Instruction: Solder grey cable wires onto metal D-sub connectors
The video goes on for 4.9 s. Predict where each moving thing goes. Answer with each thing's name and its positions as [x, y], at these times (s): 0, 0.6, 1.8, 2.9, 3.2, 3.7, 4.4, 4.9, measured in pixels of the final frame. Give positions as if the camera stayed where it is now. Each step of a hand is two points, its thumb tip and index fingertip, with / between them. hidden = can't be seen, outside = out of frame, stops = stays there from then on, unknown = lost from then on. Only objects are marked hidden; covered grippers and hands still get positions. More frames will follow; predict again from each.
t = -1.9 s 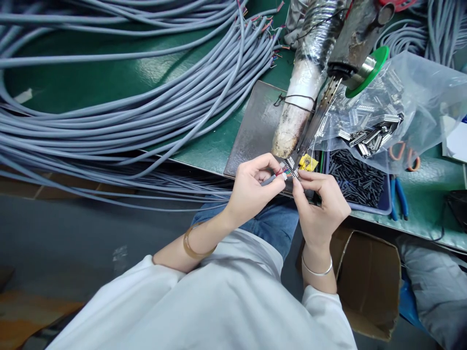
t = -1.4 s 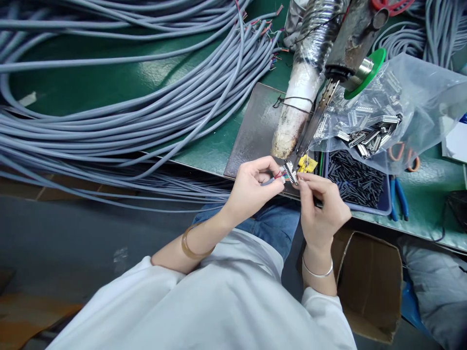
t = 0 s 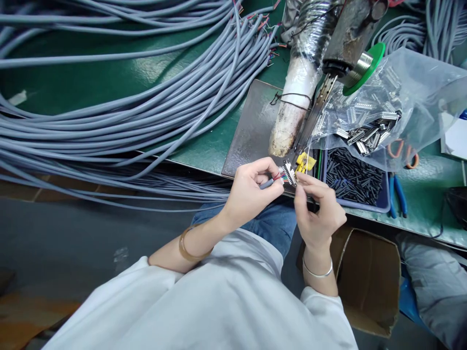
grey cable: [266, 184] [263, 208] [256, 206] [268, 202] [268, 198] [264, 184] [264, 178] [265, 180]
metal D-sub connector: [290, 174] [289, 208] [280, 198] [283, 194] [282, 186] [288, 175] [291, 168] [289, 172]
thin solder wire: [311, 141] [315, 176] [319, 195] [324, 183] [310, 170] [316, 147] [318, 137] [318, 138]
left hand: [283, 184]/[275, 184] [279, 213]/[273, 204] [265, 210]/[263, 210] [282, 207]/[273, 201] [281, 201]/[271, 197] [280, 183]/[277, 183] [281, 175]/[280, 177] [281, 180]/[278, 180]
right hand: [298, 191]/[300, 192] [291, 205]/[297, 210] [278, 224]/[281, 217] [320, 220]/[321, 215] [300, 207]/[303, 204] [290, 193]/[291, 198] [292, 185]/[295, 188] [291, 188]/[291, 192]

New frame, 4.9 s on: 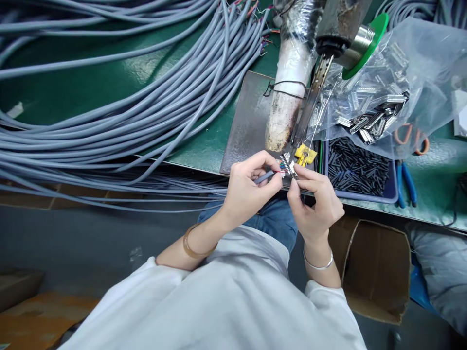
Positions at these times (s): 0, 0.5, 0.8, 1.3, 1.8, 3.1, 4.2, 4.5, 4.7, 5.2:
grey cable: [264, 177] [267, 173] [262, 174] [264, 173] [263, 173] [234, 221] [249, 198] [254, 198] [255, 198] [253, 202]
metal D-sub connector: [288, 166] [288, 166] [289, 164] [290, 161] [290, 163] [274, 197] [282, 192] [283, 184] [284, 183] [286, 186]
thin solder wire: [317, 128] [314, 130] [316, 128] [317, 125] [319, 123] [301, 185] [352, 171] [323, 166] [325, 168] [313, 162]
left hand: [281, 175]/[278, 176] [285, 175]/[280, 176] [280, 171]/[278, 174] [280, 169]/[281, 174] [278, 170]/[280, 175] [254, 213]/[263, 204] [270, 198]/[270, 206] [276, 195]/[276, 198] [275, 196]/[275, 197] [273, 198]/[276, 200]
right hand: [291, 183]/[291, 187] [292, 184]/[292, 188] [292, 182]/[291, 186] [292, 179]/[293, 182] [289, 181]/[290, 184] [260, 224]/[256, 219] [371, 185]/[375, 180] [302, 210]/[301, 208] [304, 210]/[301, 208] [295, 204]/[293, 203]

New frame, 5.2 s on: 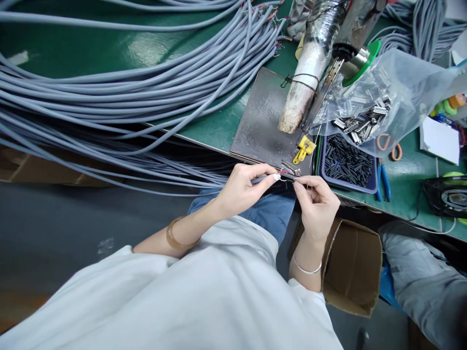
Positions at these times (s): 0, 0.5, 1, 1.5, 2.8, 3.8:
grey cable: [259, 179] [255, 178] [254, 179] [252, 178] [265, 167] [274, 153]
metal D-sub connector: [290, 167] [286, 166] [283, 161] [281, 160] [286, 156] [296, 144]
thin solder wire: [315, 148] [311, 148] [314, 148] [313, 147] [308, 153] [318, 119]
left hand: [279, 176]/[280, 181] [276, 175]/[275, 183] [273, 177]/[278, 176] [272, 176]/[278, 174] [281, 168]/[274, 168] [296, 149]/[284, 153]
right hand: [297, 184]/[294, 183] [285, 184]/[285, 179] [287, 182]/[283, 186] [283, 183]/[282, 186] [324, 174]/[328, 164] [300, 155]/[301, 158]

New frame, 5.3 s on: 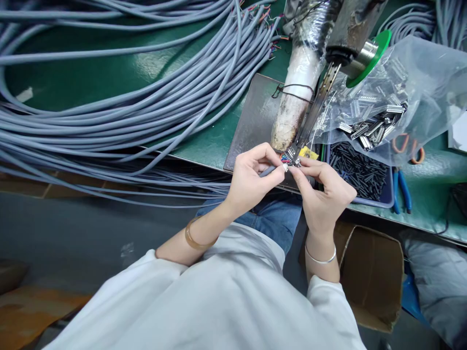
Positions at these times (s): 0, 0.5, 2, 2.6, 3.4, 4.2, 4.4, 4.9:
grey cable: [267, 171] [268, 175] [266, 170] [266, 170] [267, 173] [265, 179] [269, 207] [220, 203]
metal D-sub connector: [293, 157] [290, 164] [309, 152] [307, 153] [301, 158] [292, 180] [290, 213] [219, 220]
thin solder wire: [318, 126] [318, 130] [323, 129] [323, 127] [322, 131] [319, 138] [333, 153] [388, 181]
left hand: [289, 169]/[279, 171] [287, 177]/[278, 175] [289, 168]/[281, 169] [290, 167]/[280, 170] [286, 174]/[280, 175] [283, 179]/[277, 181] [281, 215]/[282, 216] [221, 125]/[221, 114]
right hand: [293, 170]/[295, 173] [295, 177]/[296, 181] [298, 175]/[296, 177] [298, 176]/[295, 178] [296, 179]/[294, 181] [298, 182]/[297, 183] [351, 187]/[350, 186] [438, 329]/[386, 253]

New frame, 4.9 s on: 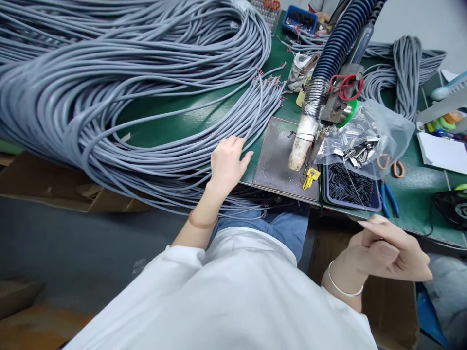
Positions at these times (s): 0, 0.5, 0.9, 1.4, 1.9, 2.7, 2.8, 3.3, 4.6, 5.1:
grey cable: [248, 134] [234, 157] [212, 150] [293, 202] [300, 205] [290, 200] [289, 201] [295, 201] [276, 202] [281, 203]
thin solder wire: [354, 187] [340, 186] [337, 190] [332, 180] [321, 165] [321, 169] [321, 169] [319, 166] hidden hidden
left hand: [251, 154]/[250, 147] [238, 162]/[241, 160] [247, 154]/[250, 140] [307, 203]/[312, 199] [302, 205]/[301, 205] [297, 201]/[297, 200] [295, 201]/[297, 200] [299, 200]/[291, 201] [282, 200]/[277, 199] [286, 202]/[280, 201]
right hand: [376, 247]/[358, 223] [359, 237]/[344, 216] [366, 236]/[359, 213] [354, 203]/[340, 202] [309, 193]/[303, 194] [304, 197]/[301, 197] [304, 198]/[299, 197] [299, 196]/[296, 195] [351, 162]/[352, 160] [364, 170]/[373, 172]

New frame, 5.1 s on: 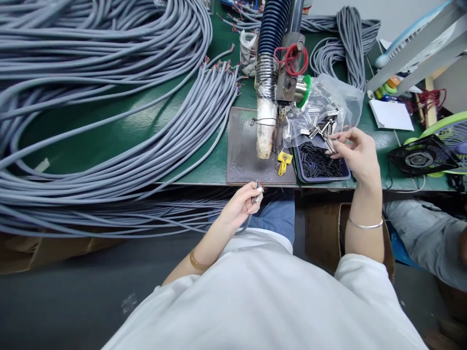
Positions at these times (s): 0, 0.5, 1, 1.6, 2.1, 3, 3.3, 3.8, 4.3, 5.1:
grey cable: [255, 194] [271, 192] [264, 187] [262, 178] [261, 174] [262, 176] [260, 177] [260, 179] [262, 182] [263, 189]
metal D-sub connector: [329, 145] [284, 186] [287, 181] [279, 172] [280, 168] [279, 169] [277, 167] [278, 170] [280, 173] [281, 179]
left hand: [265, 191]/[259, 192] [283, 191]/[278, 190] [277, 187]/[271, 187] [274, 173]/[267, 177] [275, 168]/[267, 172] [274, 170]/[269, 173] [274, 169]/[271, 173] [274, 173]/[271, 175] [275, 178]/[272, 178] [278, 187]/[274, 181]
right hand: [330, 143]/[338, 143] [286, 185]/[292, 189] [292, 181]/[298, 186] [285, 180]/[286, 183] [282, 175]/[283, 179] [282, 176]/[282, 181] [281, 174]/[281, 178] [280, 179]/[279, 181] [283, 179]/[284, 183] [281, 184]/[278, 186]

